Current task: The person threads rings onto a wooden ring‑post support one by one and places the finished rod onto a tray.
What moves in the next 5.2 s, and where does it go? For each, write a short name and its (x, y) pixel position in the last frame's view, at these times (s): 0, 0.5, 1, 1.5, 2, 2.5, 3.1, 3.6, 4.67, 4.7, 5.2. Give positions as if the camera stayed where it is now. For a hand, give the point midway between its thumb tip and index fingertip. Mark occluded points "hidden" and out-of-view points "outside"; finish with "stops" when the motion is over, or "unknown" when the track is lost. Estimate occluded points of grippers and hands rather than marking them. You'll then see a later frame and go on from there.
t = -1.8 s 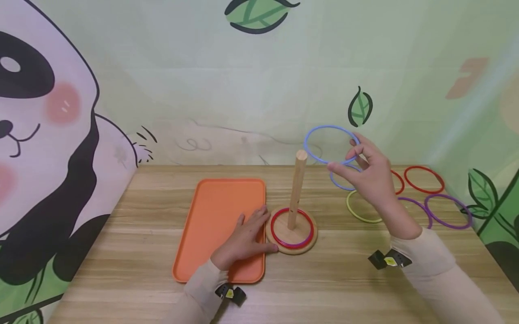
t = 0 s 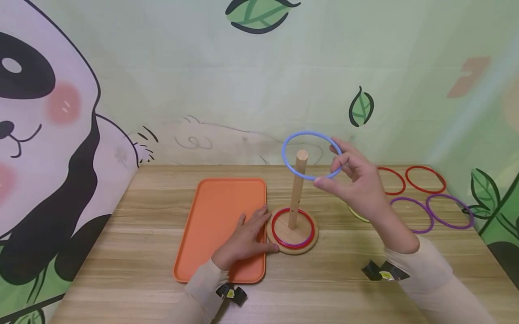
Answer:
blue plastic ring: (312, 156) (309, 162) (302, 177) (300, 189) (299, 203) (298, 209) (299, 210) (298, 212) (292, 221) stops
right hand: (318, 177) (315, 183) (308, 198) (305, 207) (302, 218) (301, 223) (301, 224) (301, 225) (295, 232) stops

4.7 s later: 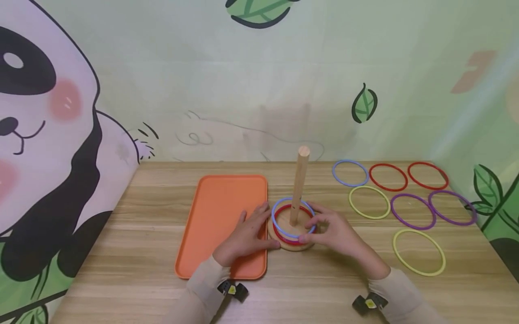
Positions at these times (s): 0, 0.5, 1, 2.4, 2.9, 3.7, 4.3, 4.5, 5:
right hand: (296, 229) (296, 231) (297, 231) (343, 211) (389, 219) (414, 251) (415, 265) (415, 267) (409, 264)

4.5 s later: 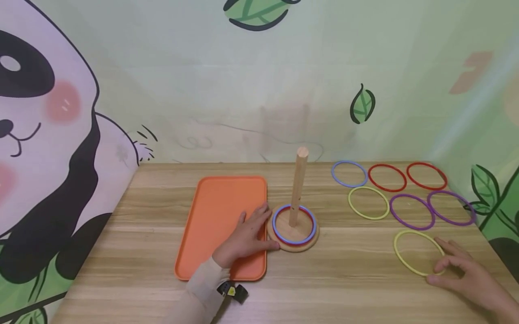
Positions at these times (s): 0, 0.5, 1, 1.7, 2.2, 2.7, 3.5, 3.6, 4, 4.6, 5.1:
yellow plastic ring: (420, 253) (415, 251) (411, 249) (409, 240) (404, 235) (401, 227) (393, 220) (393, 220) (390, 210) (391, 201) (393, 195)
right hand: (415, 267) (409, 264) (405, 260) (404, 254) (401, 249) (399, 243) (393, 237) (392, 236) (390, 227) (393, 220) (394, 215)

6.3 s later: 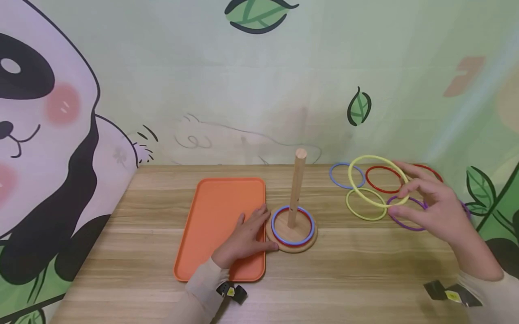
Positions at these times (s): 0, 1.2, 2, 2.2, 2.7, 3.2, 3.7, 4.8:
yellow plastic ring: (379, 182) (359, 170) (344, 160) (339, 161) (328, 159) (316, 164) (309, 174) (303, 193)
right hand: (381, 203) (364, 192) (351, 184) (347, 184) (336, 182) (323, 183) (316, 195) (307, 209)

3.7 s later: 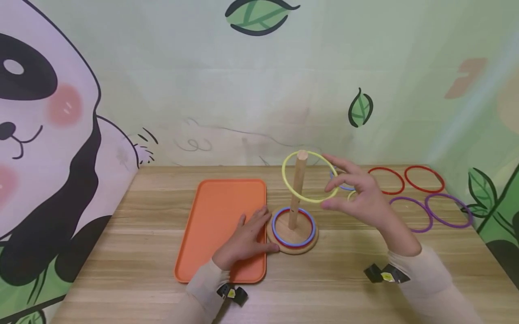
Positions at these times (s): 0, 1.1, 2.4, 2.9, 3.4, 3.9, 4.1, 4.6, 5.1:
yellow plastic ring: (311, 176) (304, 195) (301, 206) (299, 210) (296, 216) (294, 222) stops
right hand: (318, 197) (308, 211) (304, 219) (303, 222) (300, 226) (298, 231) stops

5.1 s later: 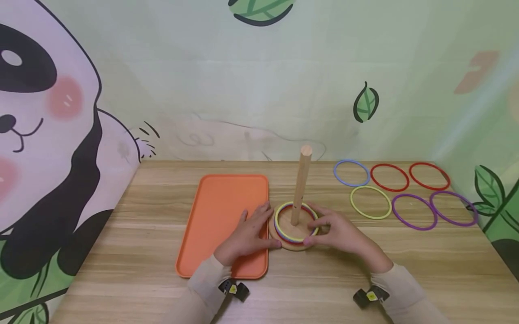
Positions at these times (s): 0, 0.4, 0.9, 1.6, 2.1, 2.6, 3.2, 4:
yellow plastic ring: (371, 202) (371, 202) (371, 202) (373, 214) (372, 219) (355, 204) (360, 198) (362, 196)
right hand: (299, 229) (299, 228) (297, 225) (354, 207) (360, 233) (357, 207) (357, 209) (359, 211)

